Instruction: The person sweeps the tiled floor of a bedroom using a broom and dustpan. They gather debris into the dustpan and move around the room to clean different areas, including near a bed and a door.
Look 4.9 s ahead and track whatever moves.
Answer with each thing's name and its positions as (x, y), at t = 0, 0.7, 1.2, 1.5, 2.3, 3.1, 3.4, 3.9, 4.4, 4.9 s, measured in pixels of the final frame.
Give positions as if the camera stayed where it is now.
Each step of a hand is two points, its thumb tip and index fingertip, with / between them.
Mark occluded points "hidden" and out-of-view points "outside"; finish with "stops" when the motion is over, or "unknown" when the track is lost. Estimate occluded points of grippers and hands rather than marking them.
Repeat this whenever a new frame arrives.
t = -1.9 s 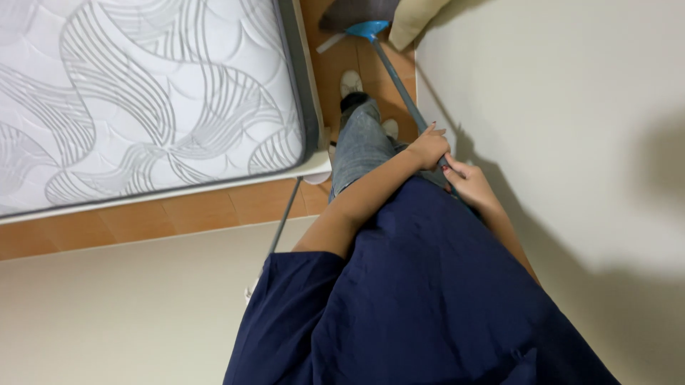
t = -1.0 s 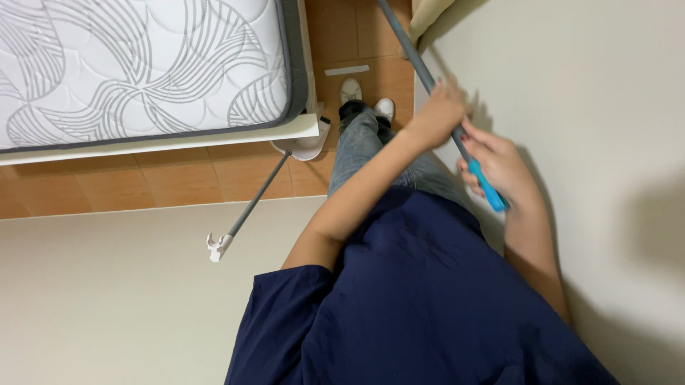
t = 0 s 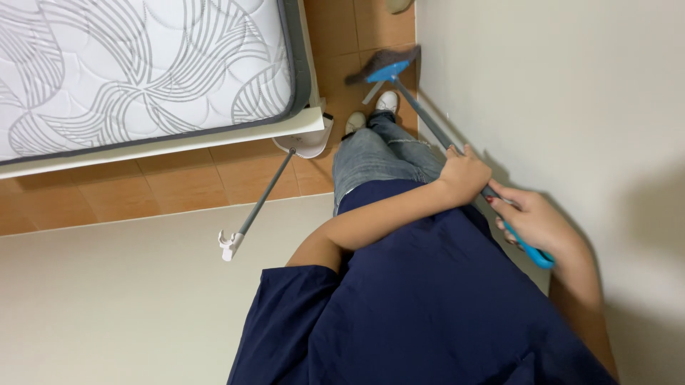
broom with gray and blue handle: (426, 119) (403, 121) (419, 160) (421, 140) (405, 147) (428, 189) (411, 165) (442, 230) (458, 213) (368, 235)
white long-handled dustpan: (298, 147) (298, 147) (298, 147) (298, 147) (307, 200) (299, 241) (312, 251) (334, 230) (348, 216) (294, 224)
left hand: (472, 181)/(471, 171) (433, 181)/(435, 170) (428, 210)/(431, 164) (300, 193)/(271, 171) (233, 237)/(225, 236) (212, 304)/(216, 296) (220, 304)/(224, 299) (246, 283)/(251, 277) (287, 245)/(287, 237) (266, 257)/(270, 247)
right hand: (489, 201)/(482, 185) (442, 201)/(440, 185) (470, 231)/(462, 208) (453, 183)/(446, 169) (432, 201)/(437, 183) (462, 251)/(464, 222) (444, 216)/(442, 198) (474, 273)/(473, 253) (485, 269)/(481, 251) (370, 279)/(381, 255)

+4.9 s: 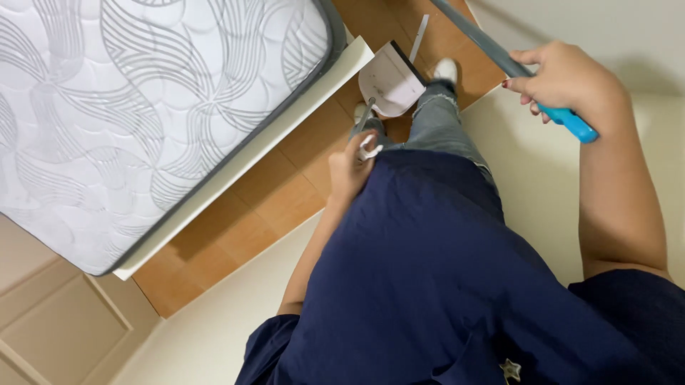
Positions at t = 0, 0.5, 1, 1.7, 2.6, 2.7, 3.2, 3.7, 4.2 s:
broom with gray and blue handle: (476, 36) (443, 41) (426, 113) (374, 202) (358, 184) (360, 198) (393, 196) (342, 219) (374, 197)
white long-handled dustpan: (382, 91) (370, 113) (353, 121) (341, 130) (336, 131) (335, 132) (330, 137) (330, 141) (324, 138)
left hand: (371, 148)/(369, 132) (377, 156)/(367, 143) (347, 171)/(336, 151) (349, 166)/(339, 158) (332, 165)/(324, 164) (332, 164)/(326, 162) (315, 169)/(307, 170) (318, 169)/(312, 169) (299, 170)/(294, 171)
right hand: (507, 87)/(508, 59) (463, 89)/(466, 64) (427, 158)/(430, 151) (391, 250)/(392, 236) (358, 221)/(361, 204) (363, 236)/(363, 221) (371, 228)/(386, 212) (338, 261)/(347, 242) (352, 238)/(371, 221)

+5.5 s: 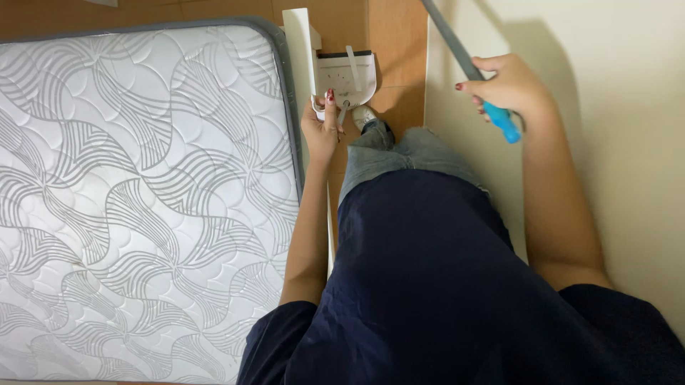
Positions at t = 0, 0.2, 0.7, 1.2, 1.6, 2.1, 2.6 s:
broom with gray and blue handle: (447, 34) (423, 66) (416, 168) (452, 172) (399, 191) (414, 236) (417, 294)
white long-handled dustpan: (346, 87) (355, 98) (359, 146) (357, 192) (350, 196) (364, 197) (401, 226)
left hand: (330, 98)/(330, 106) (333, 100)/(333, 107) (331, 126)/(335, 135) (335, 203)/(338, 208) (339, 207)/(341, 210) (362, 215)/(360, 219) (391, 253)/(385, 253)
right hand: (461, 92)/(467, 62) (443, 117)/(442, 92) (446, 204)/(435, 177) (470, 222)/(471, 196) (422, 233)/(419, 206) (442, 289)/(439, 260) (414, 352)/(410, 327)

